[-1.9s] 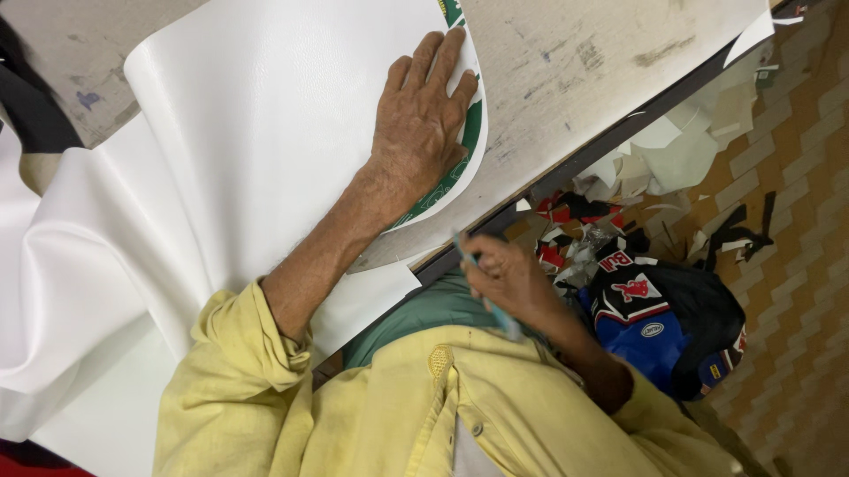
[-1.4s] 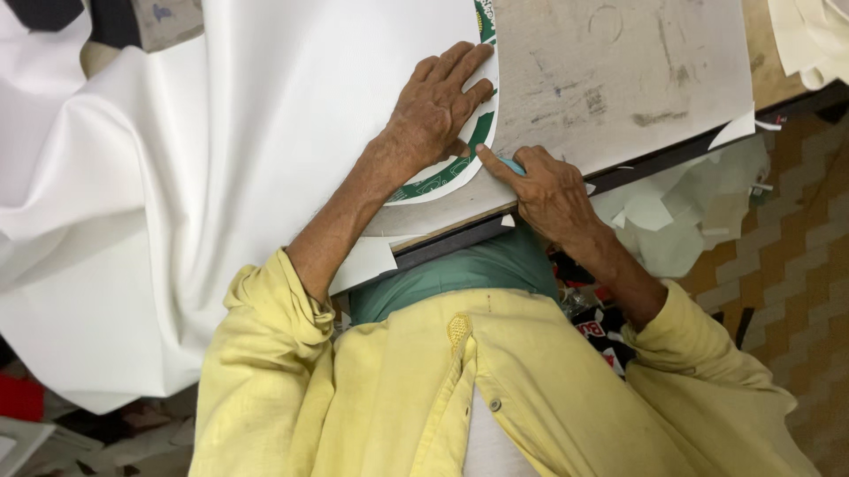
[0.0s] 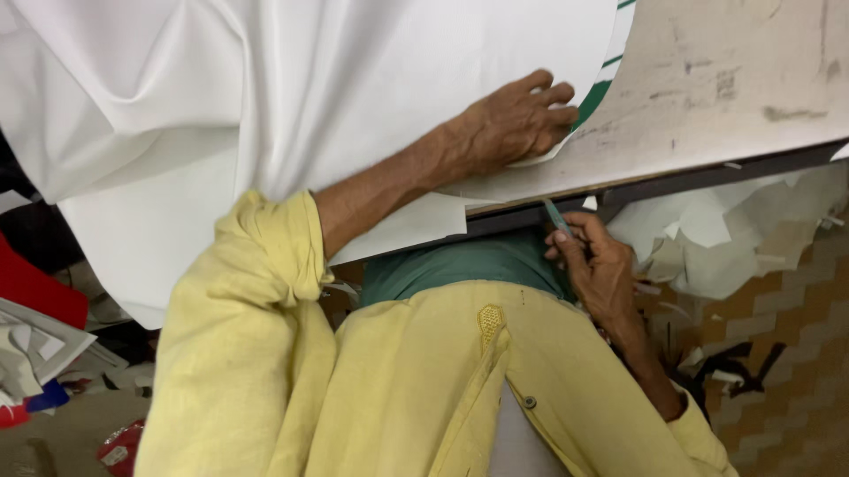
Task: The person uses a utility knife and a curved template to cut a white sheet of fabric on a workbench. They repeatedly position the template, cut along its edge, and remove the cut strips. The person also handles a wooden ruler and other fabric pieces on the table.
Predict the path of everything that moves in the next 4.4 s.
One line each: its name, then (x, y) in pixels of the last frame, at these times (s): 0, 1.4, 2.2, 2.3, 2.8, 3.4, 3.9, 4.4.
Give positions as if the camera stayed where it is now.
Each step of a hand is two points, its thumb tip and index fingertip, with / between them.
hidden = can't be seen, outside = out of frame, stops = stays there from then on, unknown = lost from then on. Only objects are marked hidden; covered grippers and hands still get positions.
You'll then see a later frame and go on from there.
teal utility knife: (560, 225) hidden (488, 181) (484, 181) (508, 188) (514, 183) (493, 196) (582, 223)
curved green template: (593, 98) (586, 112) stops
left hand: (537, 136)/(549, 129) (530, 152)/(577, 158) (514, 204)/(560, 157) (509, 206)/(554, 157) (501, 197)/(537, 162) (496, 177)/(529, 163) (486, 169)/(523, 159) (511, 158)/(537, 159)
right hand: (561, 235)/(559, 222) (443, 240)/(456, 198) (496, 205)/(461, 171) (490, 203)/(459, 169) (521, 215)/(486, 182) (518, 198)/(493, 176) (502, 209)/(473, 174) (584, 227)/(580, 212)

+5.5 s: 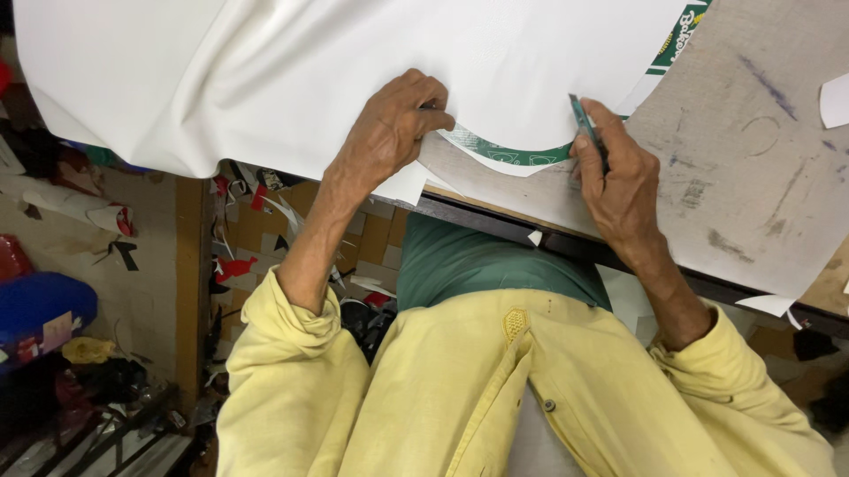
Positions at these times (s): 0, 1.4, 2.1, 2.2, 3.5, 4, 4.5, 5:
curved green template: (565, 151) (576, 143) (580, 137) stops
left hand: (426, 121)/(447, 122) (452, 119)/(464, 126) (464, 160)/(494, 149) (463, 166)/(496, 151) (495, 130)/(513, 136) (494, 135)/(517, 128) (507, 172)/(497, 138) (499, 150)/(484, 135)
right hand: (584, 137)/(585, 106) (521, 198)/(482, 146) (542, 205)/(502, 160) (543, 204)/(502, 162) (606, 197)/(575, 167) (572, 183)/(548, 138) unknown

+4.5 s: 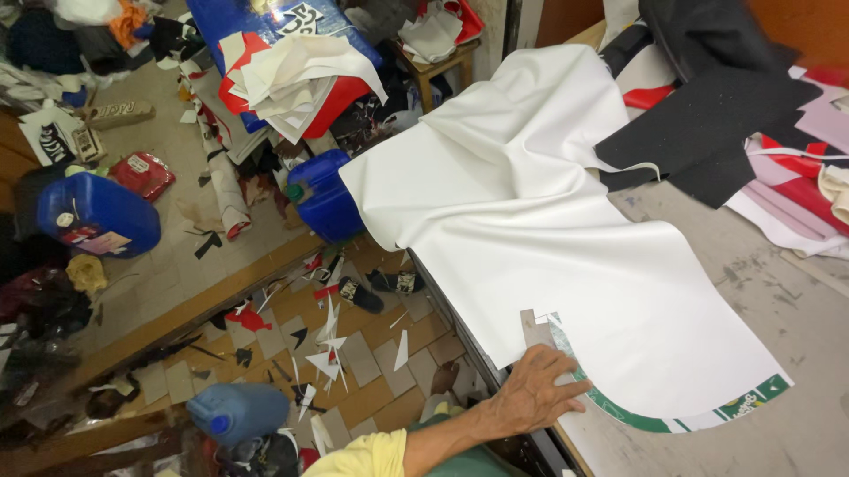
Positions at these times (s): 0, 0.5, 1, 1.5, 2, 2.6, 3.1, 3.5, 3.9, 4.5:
teal utility knife: hidden hidden outside hidden hidden hidden hidden hidden hidden (718, 468)
left hand: (582, 415)/(589, 387) (582, 397)/(579, 380) (574, 395)/(575, 383) (573, 397)/(561, 353) (584, 414)/(561, 361) (574, 401)/(562, 364) (581, 407)/(560, 364) (579, 408)/(559, 365) (601, 462)/(603, 429) outside/(625, 442)

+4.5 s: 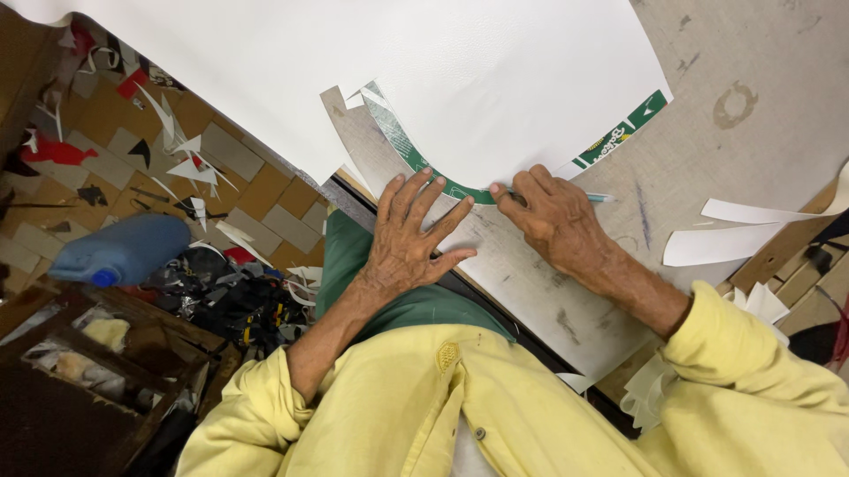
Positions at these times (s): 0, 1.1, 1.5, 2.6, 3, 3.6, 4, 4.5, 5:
teal utility knife: (564, 196) (623, 135) (661, 95) (703, 185) stops
curved green template: (483, 196) (483, 196) (483, 196) (483, 196) (483, 196) (483, 196) (480, 196) (472, 188) (505, 95)
left hand: (475, 253)/(471, 203) (481, 251)/(479, 215) (474, 256)/(470, 222) (483, 229)/(488, 200) outside (444, 142)/(466, 138) (414, 165)/(447, 160) (417, 181)/(439, 166) (445, 109)/(451, 91)
right hand: (514, 208)/(495, 186) (585, 173)/(569, 167) (622, 134)/(609, 133) (701, 205)/(720, 200) (571, 212)/(591, 201) (536, 216)/(573, 210) (503, 210)/(538, 205) (499, 189)/(512, 170) (510, 176)/(547, 168)

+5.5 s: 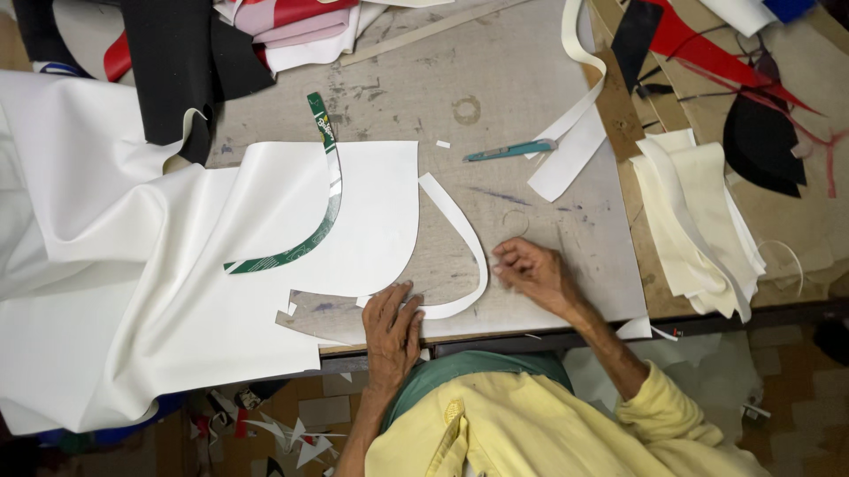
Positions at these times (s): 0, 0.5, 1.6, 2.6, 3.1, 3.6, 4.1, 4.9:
curved white fabric strip: (478, 272) (459, 263) (455, 282) (465, 282) (465, 282) (465, 282) (465, 282) (433, 280)
long off-white fabric strip: (594, 69) (594, 69) (442, 290) (440, 309) (438, 314) (424, 303) (431, 293) (419, 295)
left hand: (419, 315)/(419, 300) (428, 313)/(410, 292) (398, 309)/(393, 297) (393, 325)/(385, 315) (386, 327)/(371, 314) (371, 299)/(347, 288) (374, 295)/(362, 285) (385, 320)/(387, 302)
right hand: (500, 268)/(500, 252) (568, 96)/(567, 81) (492, 266)/(477, 268) (469, 300)/(468, 290) (464, 309)/(477, 305) (447, 297)/(459, 291) (462, 282)/(474, 279) (413, 318)/(403, 286)

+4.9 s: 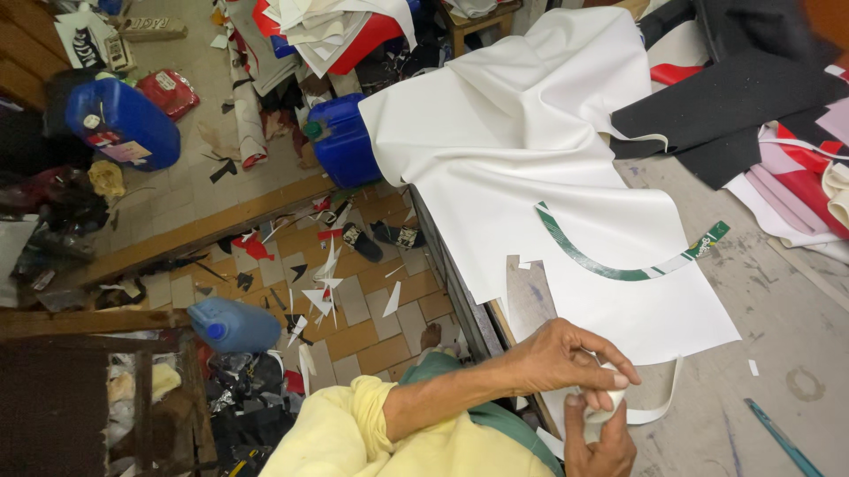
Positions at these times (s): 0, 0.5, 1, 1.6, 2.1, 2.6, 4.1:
curved white fabric strip: (643, 415) (634, 383) (619, 350) (565, 298) (629, 309) (679, 326) outside
long off-white fabric strip: (608, 400) (630, 374) (613, 343) (562, 292) (630, 303) (685, 321) outside
left hand: (620, 383)/(626, 378) (537, 269)/(553, 260) (517, 292)/(533, 253) (537, 288)/(596, 247) (625, 326)/(672, 293) (687, 342)/(712, 323) outside
right hand: (573, 397)/(599, 378) (635, 421)/(631, 418) (600, 348)/(602, 344) (550, 305)/(572, 285) (601, 339)/(615, 281) (702, 344)/(667, 306) outside

